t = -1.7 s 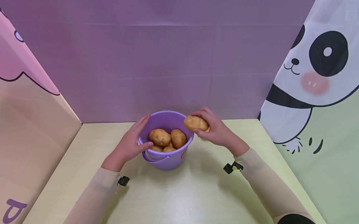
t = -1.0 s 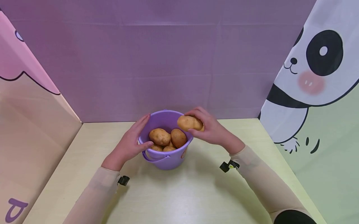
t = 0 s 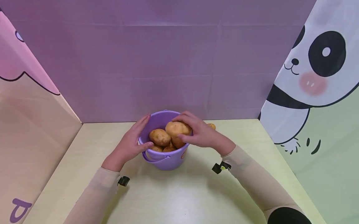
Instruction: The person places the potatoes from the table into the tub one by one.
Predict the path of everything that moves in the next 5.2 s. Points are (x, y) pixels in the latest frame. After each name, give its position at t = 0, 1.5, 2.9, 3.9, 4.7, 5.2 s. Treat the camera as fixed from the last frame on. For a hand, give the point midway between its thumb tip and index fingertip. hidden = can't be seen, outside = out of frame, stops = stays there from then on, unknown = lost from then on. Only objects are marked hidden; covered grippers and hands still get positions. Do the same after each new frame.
large oblong potato: (178, 130) (170, 146) stops
right hand: (170, 129) (166, 134) (194, 121) (200, 124) (199, 128) (199, 130)

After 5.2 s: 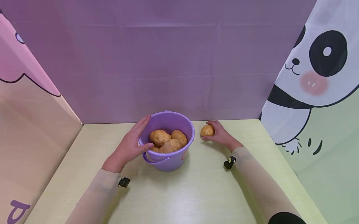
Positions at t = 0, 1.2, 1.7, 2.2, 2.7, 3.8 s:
small yellow potato: (208, 131) (208, 130) (208, 128) (208, 127) (207, 125) (203, 118)
right hand: (199, 130) (200, 128) (200, 127) (199, 125) (198, 124) (194, 118)

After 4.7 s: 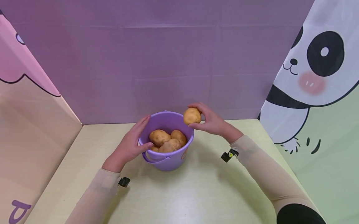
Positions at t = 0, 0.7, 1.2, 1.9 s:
small yellow potato: (192, 116) (183, 117) (177, 117) (172, 119)
right hand: (183, 117) (175, 118) (169, 118) (164, 119)

